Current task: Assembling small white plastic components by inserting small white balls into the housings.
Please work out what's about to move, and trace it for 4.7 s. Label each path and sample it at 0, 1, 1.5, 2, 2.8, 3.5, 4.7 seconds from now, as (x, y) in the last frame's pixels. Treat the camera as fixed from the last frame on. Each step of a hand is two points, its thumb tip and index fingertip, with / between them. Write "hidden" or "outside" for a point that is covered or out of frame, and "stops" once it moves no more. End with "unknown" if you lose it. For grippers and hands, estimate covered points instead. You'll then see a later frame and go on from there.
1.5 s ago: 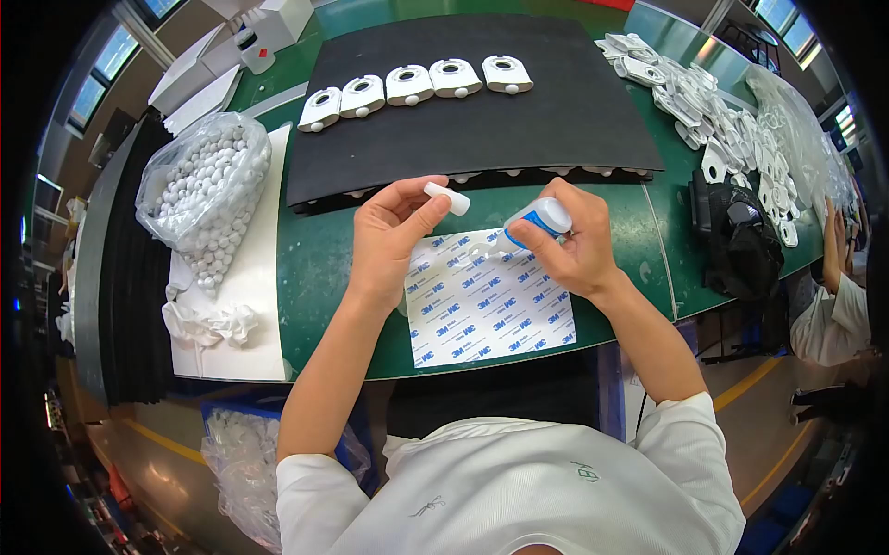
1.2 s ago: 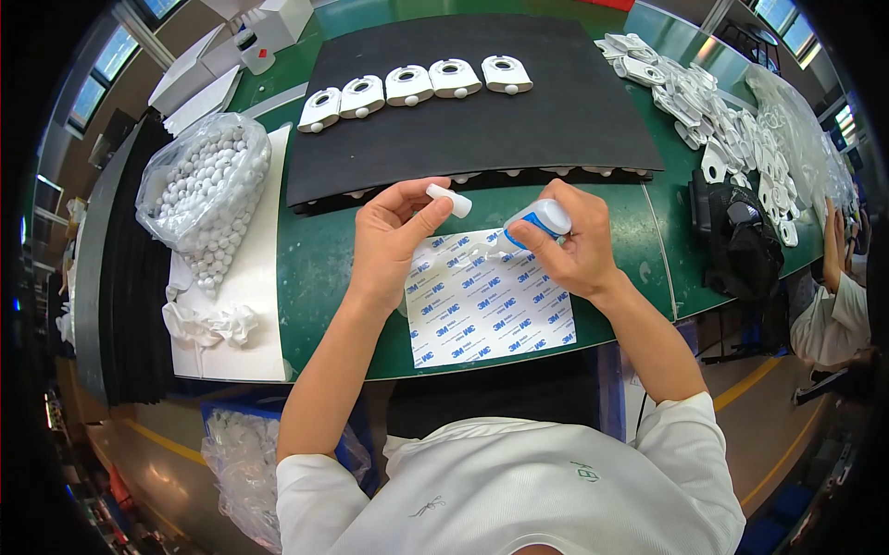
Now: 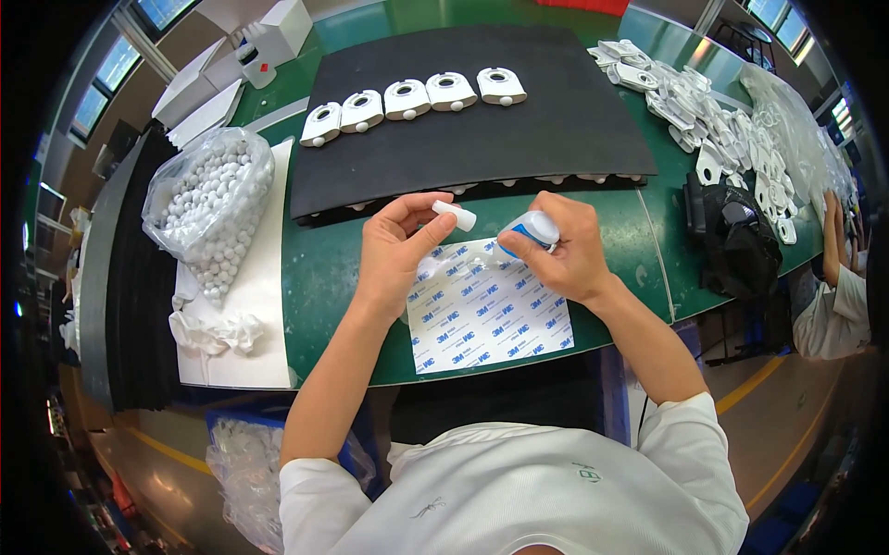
glue bottle with blue label: (528, 233) (513, 213) (762, 240) hidden hidden hidden hidden
white bottle cap: (454, 215) (445, 210) (750, 183) hidden hidden hidden hidden
left hand: (455, 219)/(450, 200) (436, 215)/(435, 203) (464, 249)/(394, 146) (431, 213)/(388, 144) (163, 210)/(149, 190) (175, 255)/(149, 243) (183, 245)/(166, 217)
right hand: (503, 239)/(536, 238) (508, 221)/(514, 205) (768, 273)/(768, 248) (761, 387)/(771, 396) (787, 196)/(799, 220) (763, 152)/(759, 150) (771, 195)/(788, 182)

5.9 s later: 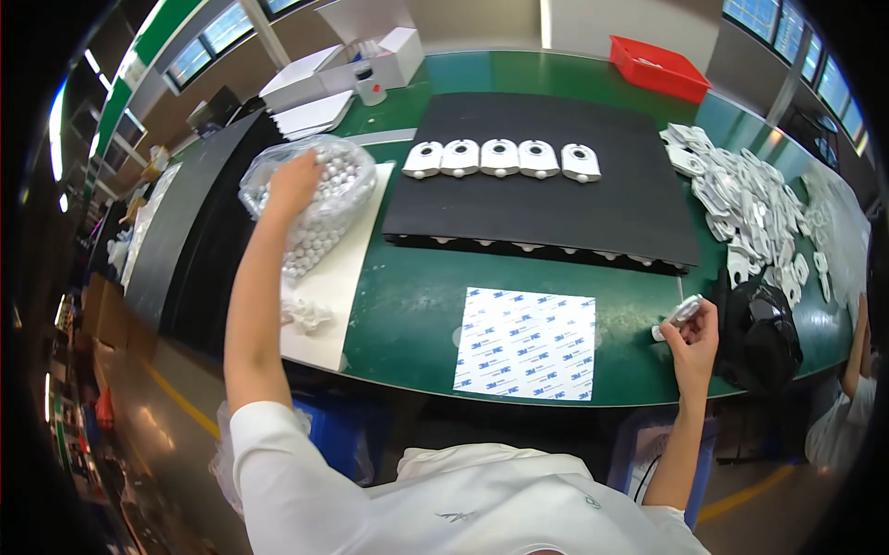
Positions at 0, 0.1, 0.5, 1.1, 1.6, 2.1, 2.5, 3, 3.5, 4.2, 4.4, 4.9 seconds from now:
white plastic housing: (681, 314) (680, 314) (673, 307) (557, 305) (548, 314) (611, 279) (613, 277) (609, 281) (587, 277) (619, 166) stops
handful of small white balls: hidden hidden (310, 169) (504, 252) (504, 256) (519, 273) (534, 280) (536, 283) (535, 288) (342, 262) (355, 287) (397, 362)
white tissue: hidden hidden hidden (259, 297) (259, 297) (259, 297) (259, 297) (259, 297) (259, 297) (259, 297) (264, 304) (169, 267)
left hand: (322, 166)/(312, 161) (314, 160)/(300, 161) (309, 128)/(325, 147) (513, 220)/(526, 202) (516, 220)/(532, 219) (546, 257)/(555, 245) (564, 286)/(563, 278) (564, 290)/(557, 286) (557, 305)/(544, 298) (370, 244)/(357, 228) (258, 273)/(244, 276) (170, 288)/(174, 286)
right hand: (668, 324)/(688, 303) (670, 324)/(687, 302) (683, 317)/(684, 303) (570, 313)/(568, 306) (567, 319)/(564, 309) (607, 284)/(603, 271) (613, 282)/(605, 270) (610, 282)/(603, 278) (595, 274)/(592, 258) (638, 161)/(638, 150) (652, 182)/(652, 163) (626, 254)/(620, 232)

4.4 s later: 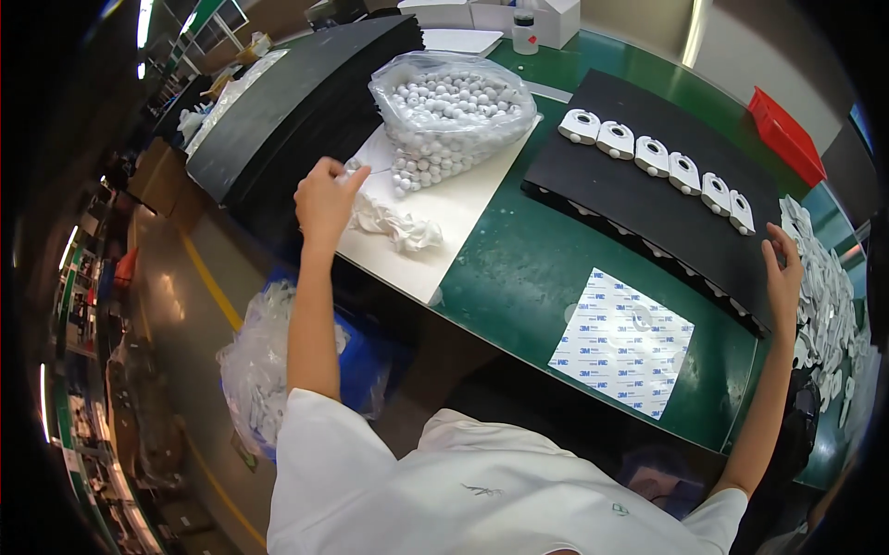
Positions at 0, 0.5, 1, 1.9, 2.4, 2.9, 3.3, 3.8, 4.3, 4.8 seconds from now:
white plastic housing: hidden hidden hidden hidden hidden (809, 340) (828, 333) (719, 341) (662, 318) (649, 325)
handful of small white balls: (495, 222) (521, 319) (544, 423) (558, 398) (536, 341) (509, 275) (485, 222) (640, 260) (632, 262) (632, 269)
white tissue: (358, 205) (292, 114) (583, 456) (579, 402) (574, 367) (442, 198) stops
left hand: (363, 172)/(345, 169) (278, 142)/(283, 143) (569, 448)/(563, 444) (579, 425)/(595, 395) (500, 357)/(513, 346) (344, 189)/(331, 162) (519, 205)/(536, 182) (669, 223)/(675, 244) (663, 231)/(672, 231) (667, 241)/(679, 234)
right hand: (767, 243)/(771, 226) (751, 299)/(755, 278) (604, 469)/(612, 461) (641, 397)/(631, 380) (686, 402)/(706, 368) (789, 341)/(813, 345) (824, 329)/(825, 320) (718, 357)/(726, 344) (668, 331)/(670, 321) (663, 334)/(665, 321)

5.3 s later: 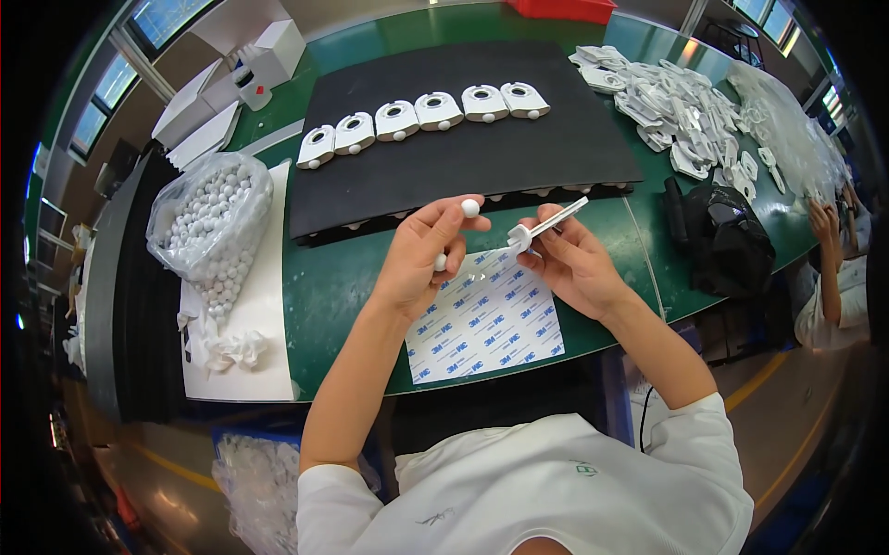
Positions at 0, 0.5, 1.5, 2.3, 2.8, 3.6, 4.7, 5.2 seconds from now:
white plastic housing: (550, 223) (557, 221) (569, 79) (558, 97) stops
white plastic housing: hidden hidden hidden (674, 111) (659, 117) (490, 266) (554, 218) (540, 229)
handful of small white balls: (440, 261) (446, 253) (415, 243) (424, 238) (430, 236) (427, 251) (454, 248) (454, 252)
left hand: (461, 209)/(476, 198) (500, 249)/(496, 222) (418, 190)/(440, 189) (437, 212)/(437, 190) (419, 190)/(451, 202) (441, 198)/(452, 192) (504, 259)/(500, 234) (510, 283)/(498, 235)
right hand: (550, 230)/(540, 215) (556, 223)/(551, 216) (579, 81)/(580, 71) (681, 110)/(685, 103) (695, 113)/(676, 108) (512, 267)/(507, 261) (559, 225)/(544, 213) (547, 236)/(534, 219)

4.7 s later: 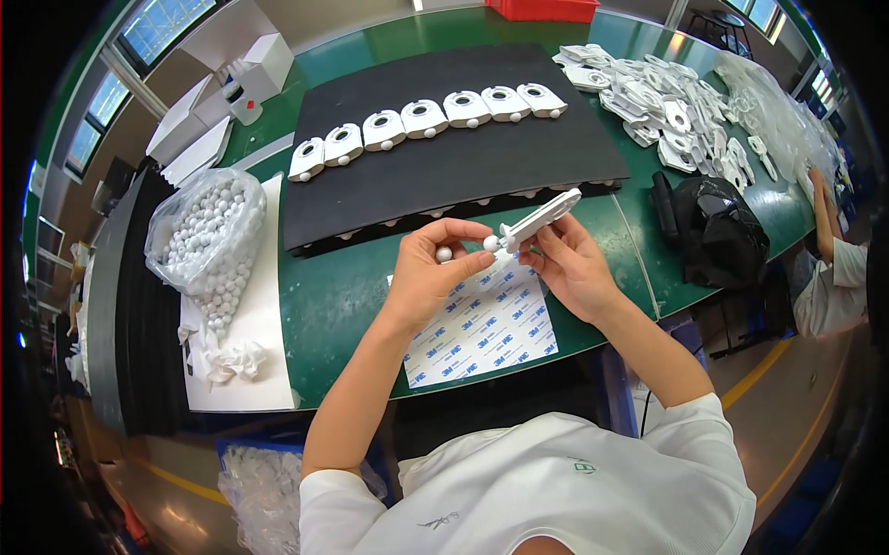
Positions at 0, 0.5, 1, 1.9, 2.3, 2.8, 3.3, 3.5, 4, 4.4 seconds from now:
white plastic housing: (540, 219) (526, 231) (560, 72) (566, 97) stops
white plastic housing: hidden hidden hidden hidden hidden hidden hidden hidden (633, 99) (654, 99)
handful of small white balls: (443, 254) (444, 258) (422, 257) (413, 255) (413, 256) (411, 265) hidden hidden hidden (400, 201)
left hand: (493, 262)/(488, 238) (500, 285)/(486, 240) (432, 208)/(448, 201) (419, 232)/(431, 202) (421, 230)/(432, 204) (425, 223)/(433, 200) (302, 164)/(289, 156) (290, 179)/(281, 185) (298, 171)/(284, 170) (385, 177)/(413, 191)
right hand: (545, 226)/(531, 215) (534, 238)/(521, 222) (581, 76)/(581, 65) (555, 92)/(560, 80) (511, 127)/(507, 103) (569, 117)/(572, 103) (600, 99)/(600, 83) (632, 86)/(636, 70) (638, 106)/(651, 100) (657, 117)/(664, 78)

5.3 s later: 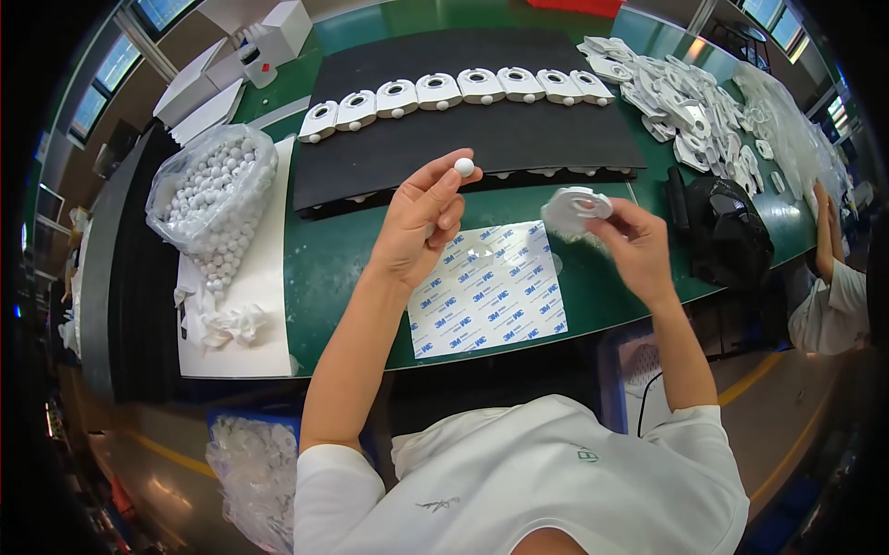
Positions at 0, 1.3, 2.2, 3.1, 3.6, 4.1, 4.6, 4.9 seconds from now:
white plastic housing: (576, 212) (512, 238) (553, 201) (314, 170) stops
handful of small white balls: (433, 239) hidden hidden (428, 209) (425, 203) stops
left hand: (456, 171)/(468, 155) (474, 188)/(476, 165) (512, 238)/(511, 209) (422, 173)/(442, 167) (428, 183)/(441, 176) (418, 183)/(433, 175) (419, 184)/(432, 173) (421, 196)/(429, 176)
right hand: (592, 229)/(586, 212) (524, 244)/(518, 229) (555, 209)/(544, 194) (316, 162)/(332, 151) (450, 101)/(441, 87) (639, 190)/(619, 121) (633, 182)/(619, 124) (650, 170)/(635, 114)

